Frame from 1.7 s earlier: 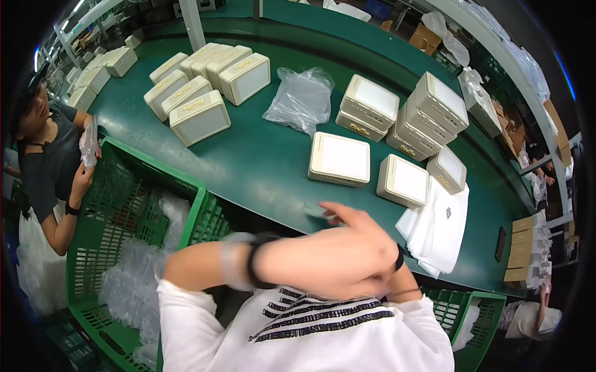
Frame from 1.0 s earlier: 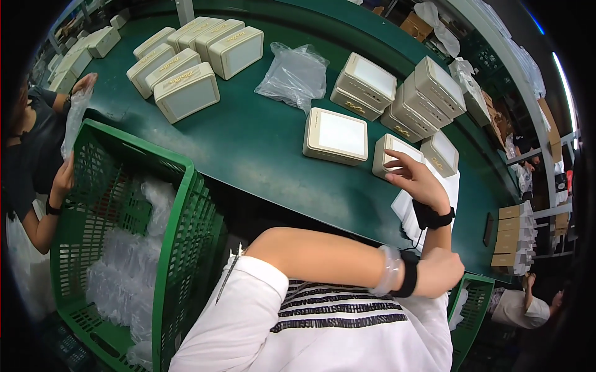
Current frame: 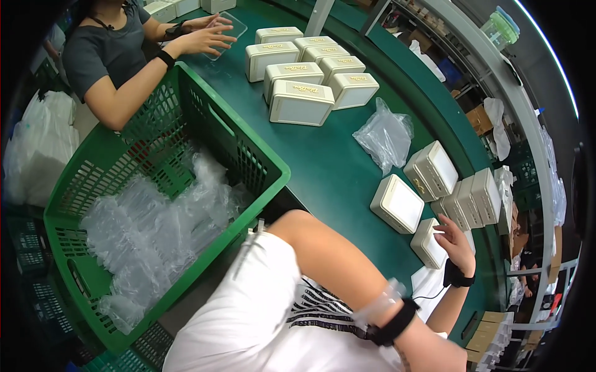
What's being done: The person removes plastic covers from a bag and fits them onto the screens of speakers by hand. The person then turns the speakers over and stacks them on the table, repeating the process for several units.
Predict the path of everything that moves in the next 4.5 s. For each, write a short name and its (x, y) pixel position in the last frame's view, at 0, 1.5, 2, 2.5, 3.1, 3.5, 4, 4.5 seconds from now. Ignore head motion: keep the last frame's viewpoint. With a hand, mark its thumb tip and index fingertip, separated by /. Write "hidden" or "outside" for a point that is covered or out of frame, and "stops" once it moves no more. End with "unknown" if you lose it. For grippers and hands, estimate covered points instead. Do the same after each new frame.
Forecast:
cream speaker with white screen (1): (398, 204) (398, 204) (398, 204) (398, 204) (381, 210) (368, 215) stops
left hand: outside (344, 287)/(340, 282) (343, 284)/(338, 281) (339, 283)/(335, 280) (378, 247)/(396, 210) (362, 224)/(377, 191) (364, 218)/(375, 194) (363, 236)/(369, 194)
right hand: (436, 237)/(440, 216) (365, 282)/(374, 256) (365, 280)/(375, 258) (370, 274)/(373, 250) (388, 238)/(399, 193) (378, 241)/(383, 194) (378, 239)/(383, 195) (393, 212)/(395, 189)

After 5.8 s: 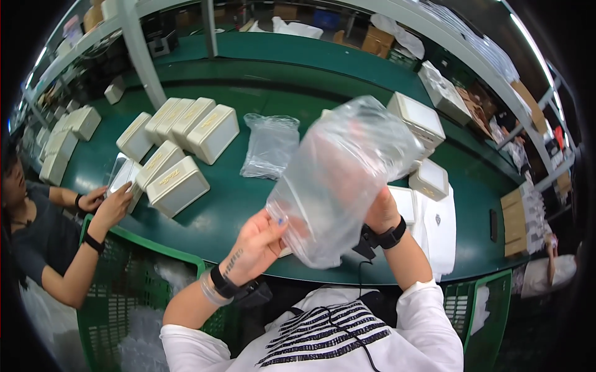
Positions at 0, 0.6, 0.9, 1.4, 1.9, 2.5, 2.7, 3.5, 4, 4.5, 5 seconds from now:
clear plastic screen cover (1): (343, 177) (335, 196) (347, 196) (389, 190) (415, 197) (350, 235) (315, 253) (267, 236) (253, 232) (284, 213) (294, 221)
clear plastic screen cover (2): (343, 177) (335, 196) (347, 196) (389, 190) (415, 197) (350, 235) (315, 253) (261, 240) (248, 236) (263, 229) (307, 307)
translucent plastic bag (1): (337, 181) (296, 237) (304, 230) (283, 199) (147, 261) hidden hidden hidden hidden hidden hidden
left hand: (278, 220)/(290, 202) (275, 245)/(284, 218) (277, 241)/(287, 216) (247, 203)/(254, 197) (112, 254)/(114, 242) (160, 275)/(144, 255) (304, 302)/(276, 228) (275, 263)/(269, 206) (261, 253)/(259, 203) (277, 259)/(259, 200) (284, 336)/(312, 288)
right hand: (375, 187)/(335, 135) (308, 300)/(284, 250) (415, 262)/(415, 119) (427, 226)/(430, 112) (473, 199)/(430, 136) (377, 259)/(368, 157) (343, 295)/(331, 167) (254, 245)/(243, 187) (236, 237)/(228, 183) (280, 188)/(278, 135) (324, 244)/(287, 195)

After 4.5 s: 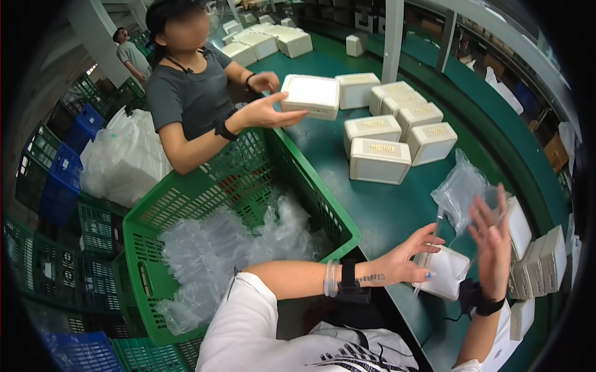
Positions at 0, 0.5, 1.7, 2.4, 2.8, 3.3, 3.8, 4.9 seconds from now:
cream speaker with white screen (1): (441, 272) (441, 272) (437, 272) (431, 274) (435, 265) (435, 265) (438, 268) (447, 292)
clear plastic screen cover (1): (456, 256) (442, 265) (437, 273) (432, 274) (438, 265) (438, 265) (439, 263) (448, 289)
clear plastic screen cover (2): (428, 253) (386, 336) (393, 311) (387, 309) (383, 308) (377, 307) (372, 313) (352, 326)
left hand: (425, 285)/(437, 227) (346, 343)/(403, 325) (365, 325)/(400, 288) (360, 321)/(392, 286) (381, 311)/(391, 296) (365, 316)/(388, 294) (341, 319)/(379, 287) (323, 331)/(362, 310)
right hand: (481, 237)/(489, 192) (442, 300)/(456, 241) (446, 308)/(467, 250) (445, 307)/(452, 253) (432, 298)/(431, 241) (429, 286)/(429, 239) (439, 296)/(473, 245) (437, 312)/(458, 266)

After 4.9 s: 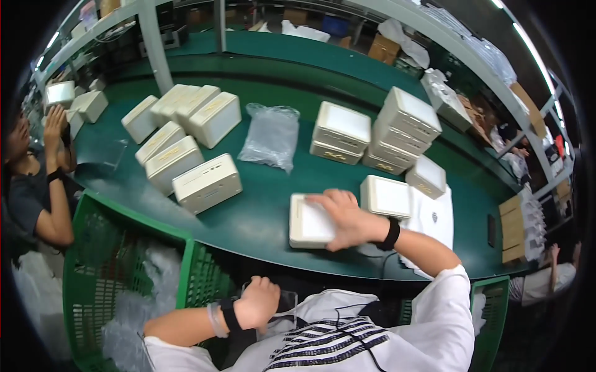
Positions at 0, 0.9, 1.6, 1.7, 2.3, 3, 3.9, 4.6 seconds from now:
cream speaker with white screen (1): (321, 220) (348, 125) stops
cream speaker with white screen (2): (386, 198) (389, 198) (329, 228) stops
clear plastic screen cover (1): (323, 217) (347, 105) hidden hidden hidden hidden hidden hidden
clear plastic screen cover (2): (275, 307) (277, 284) (283, 219) (285, 219) (313, 240) (335, 243) (315, 224) (348, 232)
left hand: (258, 328)/(269, 288) (260, 314)/(272, 259) (284, 259)/(257, 195) (285, 259)/(260, 195) (306, 280)/(286, 210) (300, 251)/(306, 242) (276, 258)/(277, 235) (294, 261)/(289, 237)
right hand: (331, 241)/(312, 194) (400, 230)/(396, 180) (395, 203)/(405, 160) (396, 209)/(405, 167) (336, 268)/(338, 207) (359, 273)/(361, 203) (306, 260)/(374, 166) (365, 284)/(344, 232)

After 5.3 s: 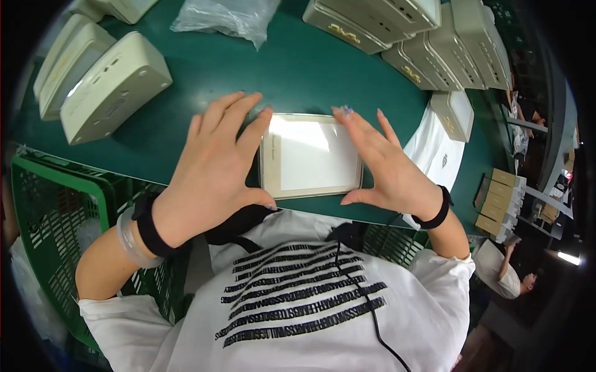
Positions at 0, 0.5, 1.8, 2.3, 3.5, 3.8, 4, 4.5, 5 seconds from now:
cream speaker with white screen (2): (310, 155) (311, 161) (330, 157) (354, 168) outside outside outside stops
cream speaker with white screen (3): (116, 87) (116, 87) (116, 87) (116, 87) (116, 87) (116, 87) (116, 87) (192, 127) (542, 70)
clear plastic screen cover (2): (312, 155) (312, 160) (349, 165) (365, 192) outside outside stops
left hand: (261, 199)/(269, 113) (261, 207)/(267, 122) (325, 216)/(298, 148) (318, 225)/(309, 148) (245, 126)/(256, 113) (266, 160)/(273, 147) (194, 108)/(176, 59) (167, 165)/(180, 124) (279, 232)/(322, 228)
right hand: (346, 205)/(333, 124) (348, 200)/(337, 116) (348, 207)/(383, 146) (350, 223)/(379, 146) (486, 18)/(452, 6) outside (490, 41)/(493, 15) (324, 126)/(286, 116) (544, 106)/(529, 83)

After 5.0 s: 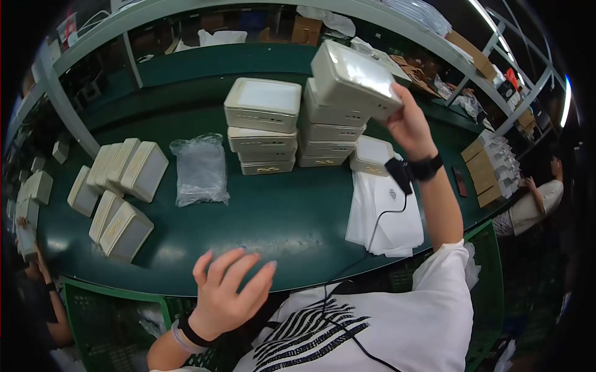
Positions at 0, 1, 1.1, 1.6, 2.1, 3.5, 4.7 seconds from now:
cream speaker with white screen (3): (357, 79) (281, 116) stops
cream speaker with white screen (4): (127, 232) (128, 235) (151, 237) (320, 193) (336, 188) (309, 195) (309, 195)
cream speaker with white screen (5): (105, 215) (105, 215) (105, 215) (114, 208) (111, 176) (254, 193) (254, 193)
cream speaker with white screen (6): hidden (42, 281) (42, 281) (42, 281) (42, 281) (271, 257) (300, 238)
translucent plastic bag (2): (200, 169) (200, 169) (200, 169) (200, 169) (200, 169) (200, 169) (165, 173)
left hand: (259, 282)/(265, 264) (133, 250)/(111, 229) (150, 253)/(128, 233) (118, 214)/(106, 207) (99, 184)/(92, 164) (283, 264)/(274, 238) (174, 178)/(159, 179)
right hand: (395, 87)/(379, 88) (284, 214)/(263, 188) (259, 242)/(238, 211) (341, 190)/(332, 192) (352, 187)/(357, 174) (301, 243)/(293, 192) (300, 226)/(295, 196)

